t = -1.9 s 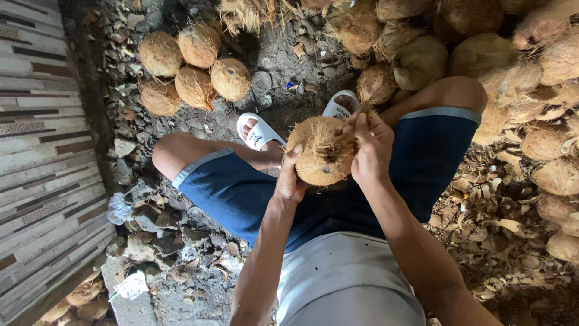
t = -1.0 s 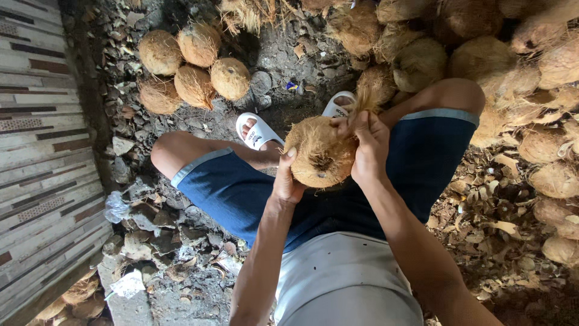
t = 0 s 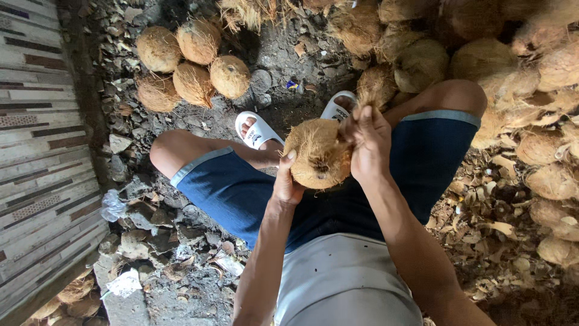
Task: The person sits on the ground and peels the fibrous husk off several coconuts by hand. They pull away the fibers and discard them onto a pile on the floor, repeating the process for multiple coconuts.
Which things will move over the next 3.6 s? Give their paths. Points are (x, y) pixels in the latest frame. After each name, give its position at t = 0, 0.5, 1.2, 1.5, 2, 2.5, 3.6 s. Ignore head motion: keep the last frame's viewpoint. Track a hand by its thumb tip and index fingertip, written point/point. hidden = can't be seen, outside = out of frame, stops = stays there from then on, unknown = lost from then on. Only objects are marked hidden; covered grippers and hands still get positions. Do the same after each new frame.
brown fibrous coconut: (318, 153) (314, 152) (313, 154) (310, 153) (311, 158) stops
tuft of husk fibers: (367, 105) (366, 117) (376, 99) (372, 101) (374, 94) (379, 89) (358, 86)
left hand: (294, 152)/(305, 143) (291, 150)/(300, 138) (284, 157)/(300, 143) (281, 156)/(293, 141) (278, 160)/(294, 146) (275, 163)/(297, 150) (268, 157)/(289, 143)
right hand: (370, 112)/(355, 125) (371, 130)/(347, 108) (387, 108)/(370, 114) (362, 121)/(342, 121) (380, 105)/(360, 112) (379, 107)/(367, 115) (357, 113)/(347, 115)

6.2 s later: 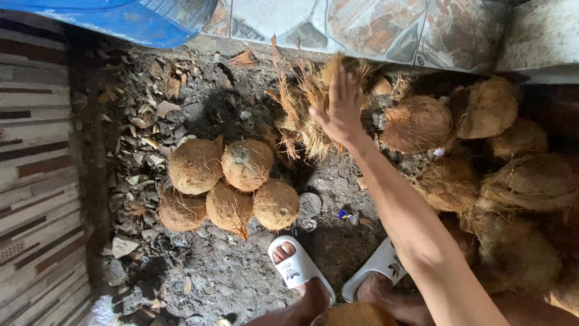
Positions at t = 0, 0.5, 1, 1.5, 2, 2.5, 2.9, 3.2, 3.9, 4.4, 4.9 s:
tuft of husk fibers: (338, 74) (337, 79) (354, 96) hidden hidden hidden hidden hidden hidden hidden hidden
right hand: (312, 110)/(335, 73) (306, 123)/(328, 80) (366, 259)/(346, 241) outside outside outside outside outside outside outside outside

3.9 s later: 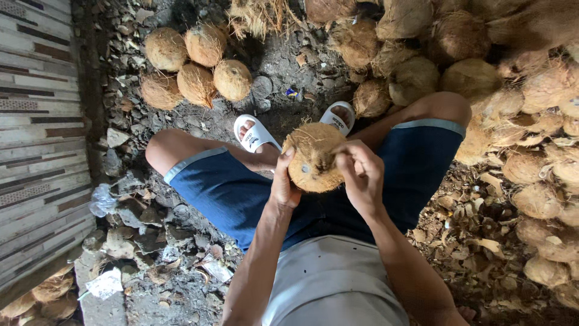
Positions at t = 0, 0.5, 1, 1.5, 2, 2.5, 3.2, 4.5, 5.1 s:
left hand: (294, 150)/(303, 145) (293, 149)/(305, 147) (288, 147)/(301, 145) (290, 145)/(305, 144) (296, 149)/(310, 148) (282, 140)/(303, 140) (295, 153)/(284, 134) (284, 154)/(297, 141) (293, 155)/(303, 144)
right hand: (340, 160)/(334, 157) (338, 160)/(332, 159) (330, 158)/(329, 148) (322, 163)/(319, 148) (355, 146)/(340, 153) (346, 162)/(334, 168) (343, 156)/(330, 158) (340, 168)/(326, 145) (346, 139)/(335, 149)

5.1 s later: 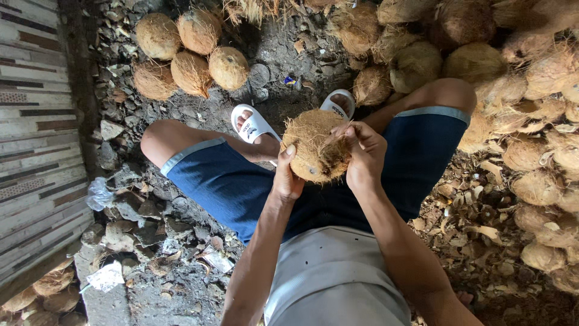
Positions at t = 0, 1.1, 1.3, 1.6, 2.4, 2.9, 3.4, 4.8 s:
right hand: (348, 128)/(337, 138) (360, 133)/(336, 130) (363, 117)/(347, 145) (393, 112)/(374, 152) (406, 113)/(389, 151) (399, 125)/(363, 132) (397, 110)/(388, 145) (417, 99)/(398, 128)

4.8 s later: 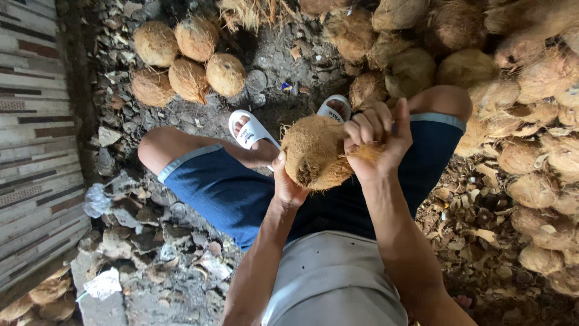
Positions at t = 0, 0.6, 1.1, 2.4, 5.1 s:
brown fibrous coconut: (316, 152) (312, 152) (309, 153) (299, 146) hidden
tuft of husk fibers: (360, 154) (350, 149) (371, 131) (351, 125) outside
left hand: (283, 153)/(304, 141) (279, 152)/(300, 140) (273, 154)/(296, 143) (262, 147)/(284, 136) unknown
right hand: (408, 107)/(391, 135) (350, 129)/(342, 122) (397, 116)/(383, 96) (337, 134)/(335, 121) outside

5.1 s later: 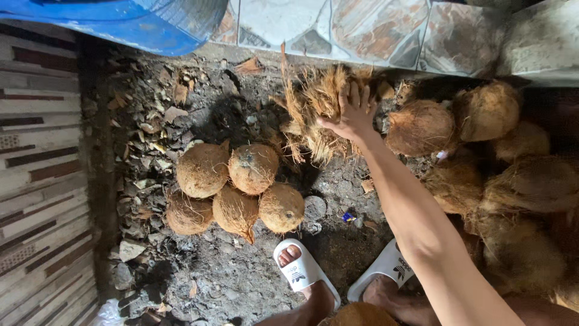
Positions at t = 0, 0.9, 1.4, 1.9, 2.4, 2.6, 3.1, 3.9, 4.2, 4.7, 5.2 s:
right hand: (316, 123)/(343, 90) outside outside outside outside outside outside outside outside outside outside

